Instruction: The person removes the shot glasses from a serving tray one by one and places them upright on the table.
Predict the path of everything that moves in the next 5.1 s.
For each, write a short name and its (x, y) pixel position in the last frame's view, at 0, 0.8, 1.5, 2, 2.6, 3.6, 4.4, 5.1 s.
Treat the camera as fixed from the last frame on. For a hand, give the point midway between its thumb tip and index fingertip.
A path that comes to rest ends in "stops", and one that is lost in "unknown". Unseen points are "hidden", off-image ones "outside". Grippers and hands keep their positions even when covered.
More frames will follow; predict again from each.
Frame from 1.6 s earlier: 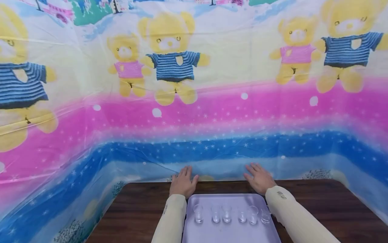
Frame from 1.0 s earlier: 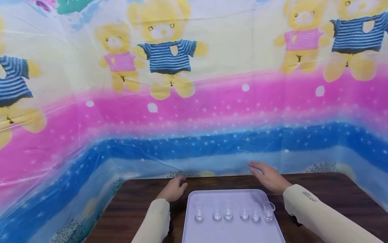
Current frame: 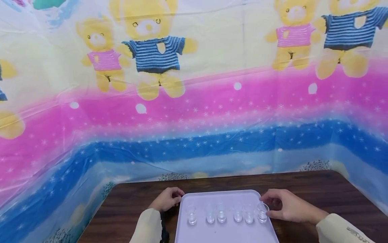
clear shot glass: (263, 213) (266, 197) (268, 185) stops
clear shot glass: (249, 215) (249, 215) (249, 215) (249, 215) (249, 215) (251, 215) (272, 193) (273, 195)
right hand: (256, 202) (259, 191) (262, 179) (261, 178) (245, 195) (244, 206) (264, 187) (264, 188)

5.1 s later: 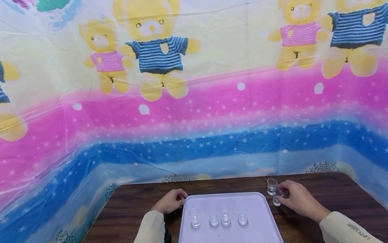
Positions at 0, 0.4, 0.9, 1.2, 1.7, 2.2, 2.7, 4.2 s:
clear shot glass: (243, 217) (243, 217) (243, 217) (243, 217) (243, 217) (243, 215) (257, 210) (282, 208)
right hand: (269, 190) (265, 188) (249, 197) (242, 201) (237, 207) (237, 207) (250, 202) (274, 199)

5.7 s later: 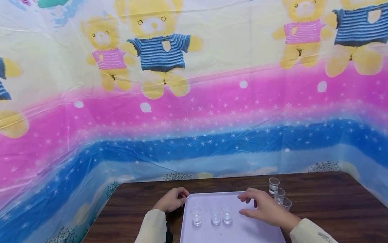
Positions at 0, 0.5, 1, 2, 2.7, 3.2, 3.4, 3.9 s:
clear shot glass: (227, 216) (227, 216) (226, 216) (242, 216) (274, 210) (290, 216) stops
right hand: (233, 201) (227, 204) (222, 207) (237, 207) (268, 204) (283, 209) (284, 210) (286, 208)

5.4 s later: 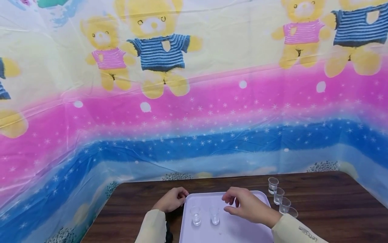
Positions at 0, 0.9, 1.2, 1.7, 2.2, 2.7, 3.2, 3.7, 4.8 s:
clear shot glass: (215, 216) (215, 215) (215, 216) (223, 214) (239, 213) (261, 213) (281, 221) (297, 231) (296, 232)
right hand: (218, 201) (210, 207) (211, 208) (219, 206) (234, 205) (255, 206) (275, 215) (289, 223) (272, 211)

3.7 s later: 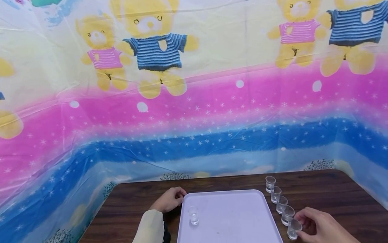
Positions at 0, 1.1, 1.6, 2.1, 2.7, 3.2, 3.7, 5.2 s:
clear shot glass: (194, 216) (194, 216) (194, 216) (194, 216) (194, 216) (194, 216) (194, 215) (256, 231)
right hand: (286, 221) (269, 210) (248, 205) (223, 200) (205, 200) (196, 203) (189, 207) (248, 221)

